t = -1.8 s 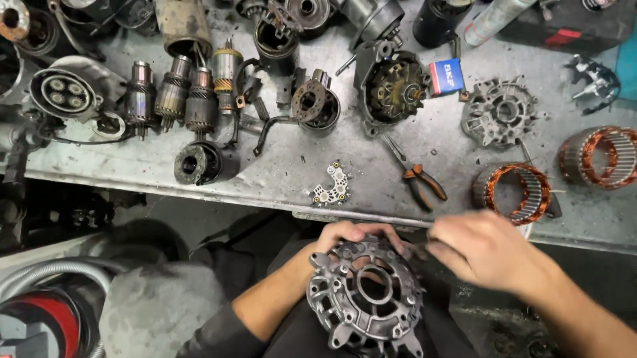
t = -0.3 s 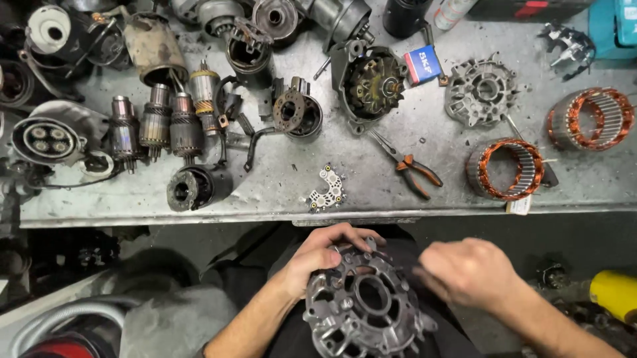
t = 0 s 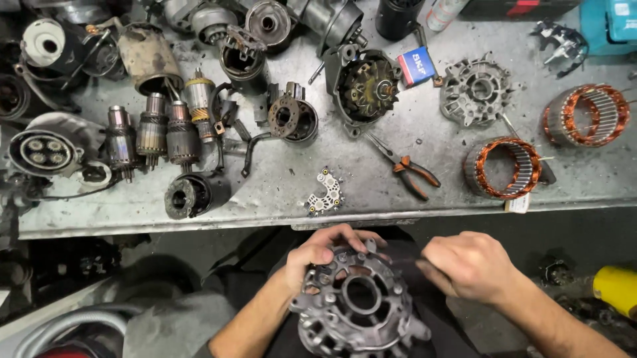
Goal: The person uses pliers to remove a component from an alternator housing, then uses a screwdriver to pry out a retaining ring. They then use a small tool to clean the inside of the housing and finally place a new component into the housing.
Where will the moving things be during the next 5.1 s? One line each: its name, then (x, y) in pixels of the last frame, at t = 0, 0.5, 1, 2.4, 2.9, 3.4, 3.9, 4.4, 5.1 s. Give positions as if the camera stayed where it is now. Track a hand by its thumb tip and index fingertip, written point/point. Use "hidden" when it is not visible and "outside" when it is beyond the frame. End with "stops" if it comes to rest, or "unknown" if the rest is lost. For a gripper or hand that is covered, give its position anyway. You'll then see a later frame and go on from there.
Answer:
gray aluminum alternator housing: (356, 300) (342, 302) (343, 303) (369, 295) (384, 296) (386, 295) (389, 292) (382, 277) (384, 282)
small thin scraping tool: (410, 261) (407, 264) (406, 278) (397, 253) (405, 254) (406, 243) (415, 240) (437, 271) (400, 256)
left hand: (329, 256)/(361, 250) (333, 245)/(366, 252) (332, 243)/(363, 256) (345, 293)/(356, 251) (369, 302)/(368, 259) (360, 307)/(373, 263) (357, 302)/(374, 257) (364, 266)/(371, 233) (357, 249)/(363, 226)
right hand: (420, 267)/(438, 262) (415, 270)/(433, 263) (413, 282)/(426, 271) (407, 258)/(430, 262) (409, 263)/(429, 264) (415, 250)/(435, 254) (431, 248)/(448, 249) (445, 273)/(451, 271) (409, 260)/(438, 261)

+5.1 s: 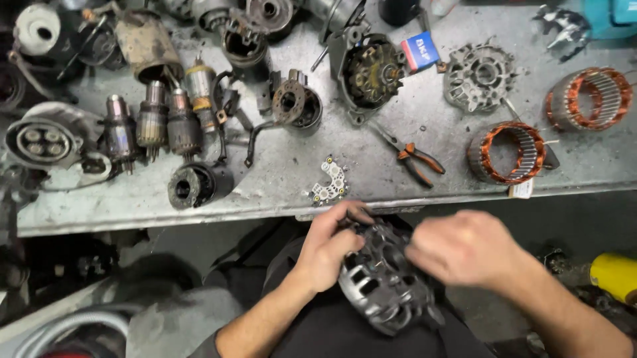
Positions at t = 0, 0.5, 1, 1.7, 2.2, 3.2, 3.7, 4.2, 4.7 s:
gray aluminum alternator housing: (385, 274) (395, 303) (396, 299) (376, 226) (341, 186) (357, 296) (364, 304) (357, 233) (399, 187)
small thin scraping tool: (400, 248) (389, 239) (391, 242) (417, 216) (421, 214) (379, 255) (361, 267) (399, 227) (423, 201)
left hand: (357, 242)/(362, 220) (367, 249)/(391, 249) (367, 249)/(395, 248) (356, 223)/(347, 200) (358, 220)/(337, 195) (344, 233)/(366, 234) (353, 244)/(393, 234) (334, 218)/(341, 203) (384, 187)/(384, 171)
right hand: (409, 252)/(438, 251) (404, 248)/(425, 239) (400, 249)/(433, 249) (417, 226)/(450, 235) (419, 221)/(446, 241) (396, 258)/(389, 238) (371, 270)/(375, 254) (440, 205)/(447, 204) (396, 228)/(425, 200)

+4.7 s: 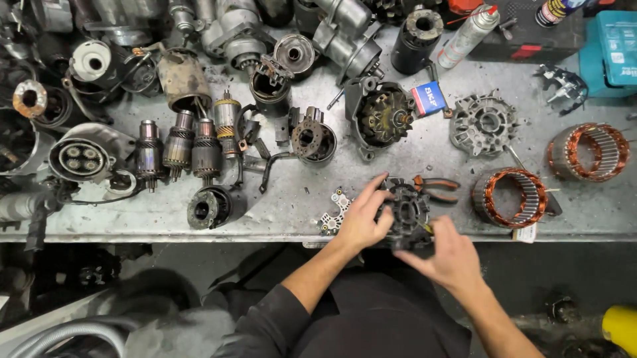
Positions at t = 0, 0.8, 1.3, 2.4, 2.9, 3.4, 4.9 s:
gray aluminum alternator housing: (405, 214) (390, 210) stops
crescent-shaped rectifier plate: (336, 212) (333, 206) (370, 253) (359, 248) (355, 258) (357, 262) (370, 257)
small thin scraping tool: (428, 229) (408, 202) (393, 241) (393, 255) (388, 267) (396, 278) (402, 277)
left hand: (390, 212)/(391, 197) (342, 218)/(319, 193) (375, 276)/(370, 225) (376, 265)/(378, 232) (374, 274)/(378, 247) (374, 284)/(372, 264) (380, 283)/(381, 266)
right hand: (401, 253)/(430, 228) (413, 207)/(408, 202) (396, 247)/(391, 240) (392, 264)/(411, 276) (389, 275)/(406, 283) (391, 285)/(408, 293) (396, 284)/(414, 290)

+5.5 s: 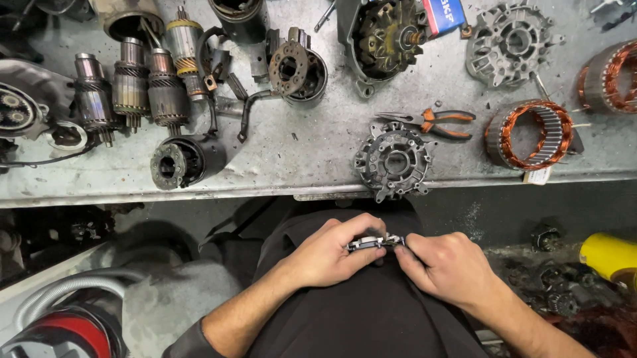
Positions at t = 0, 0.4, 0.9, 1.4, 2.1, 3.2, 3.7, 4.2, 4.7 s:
crescent-shaped rectifier plate: (372, 242) (371, 241) (371, 240) (372, 244) (371, 229) (372, 219) stops
small thin scraping tool: (404, 246) (402, 243) (402, 242) (403, 247) (396, 231) (388, 225) (390, 227) (391, 223) (386, 224)
left hand: (381, 257)/(381, 237) (379, 255)/(381, 232) (380, 254)/(381, 231) (382, 257)/(385, 236) (378, 240)/(375, 209) (374, 234)/(369, 211) (372, 233)/(372, 209) (374, 231)/(372, 205) (373, 234)/(372, 212)
right hand: (398, 253)/(418, 258) (395, 249)/(414, 254) (396, 250)/(416, 253) (399, 254)/(414, 253) (394, 238)/(412, 248) (393, 230)/(396, 223) (390, 226)/(394, 217) (392, 225)/(400, 215) (390, 226)/(391, 218)

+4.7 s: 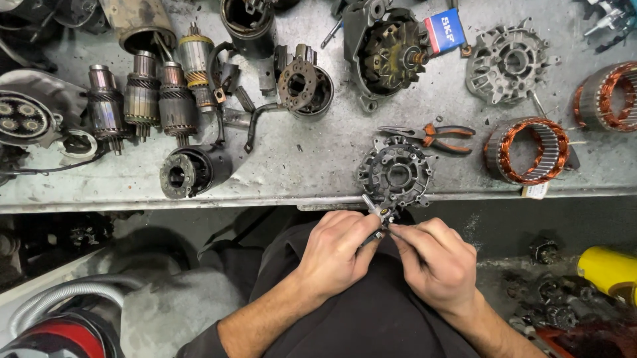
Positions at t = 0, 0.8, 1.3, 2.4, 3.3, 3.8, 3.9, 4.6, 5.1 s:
crescent-shaped rectifier plate: (378, 223) (376, 254) (383, 262) (381, 261) (378, 247) (374, 248) (373, 248) (369, 257) (371, 258)
small thin scraping tool: (391, 232) (398, 253) (406, 252) (411, 253) (404, 247) (397, 249) (396, 248) (390, 259) (392, 260)
left hand: (378, 241)/(378, 220) (392, 266)/(392, 247) (393, 273)/(396, 259) (393, 268)/(393, 256) (385, 265)/(379, 228) (383, 259)/(381, 239) (380, 260)/(379, 240) (376, 268)/(379, 249) (378, 269)/(382, 252)
right hand: (396, 234)/(396, 226) (414, 262)/(405, 244) (408, 259)/(408, 248) (405, 253)/(410, 245) (408, 259)/(405, 240) (400, 256)/(402, 243) (401, 254)/(402, 243) (396, 263)/(394, 252) (398, 266)/(395, 254)

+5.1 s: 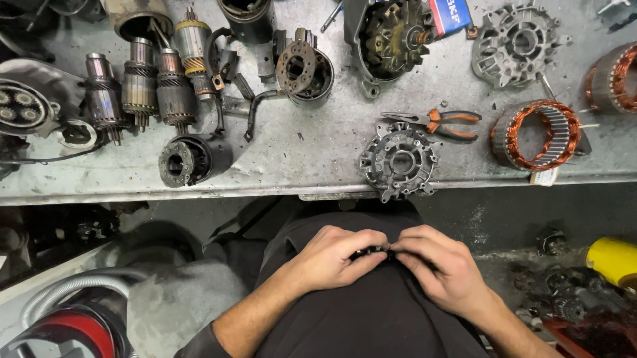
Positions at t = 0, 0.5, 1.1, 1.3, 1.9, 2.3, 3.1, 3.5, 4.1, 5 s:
crescent-shaped rectifier plate: (372, 250) (373, 245) (372, 252) (372, 253) (381, 256) (381, 254) (388, 237) (433, 191) (433, 202) (382, 174)
small thin scraping tool: (394, 252) (396, 247) (395, 250) (395, 251) (402, 257) (410, 249) (420, 235) (479, 201) (474, 207) (454, 209)
left hand: (380, 261)/(384, 244) (382, 257)/(383, 238) (382, 260)/(387, 245) (384, 261)/(388, 247) (388, 267)/(392, 251) (388, 266)/(384, 243) (399, 252)/(390, 235) (437, 213)/(431, 185) (439, 221)/(432, 195) (390, 183)/(390, 156)
right hand: (400, 257)/(397, 246) (402, 253)/(401, 240) (402, 256)/(401, 245) (403, 257)/(403, 247) (412, 262)/(408, 252) (409, 257)/(412, 247) (421, 245)/(429, 234) (476, 204)/(500, 202) (471, 208)/(496, 203) (461, 213)/(448, 217)

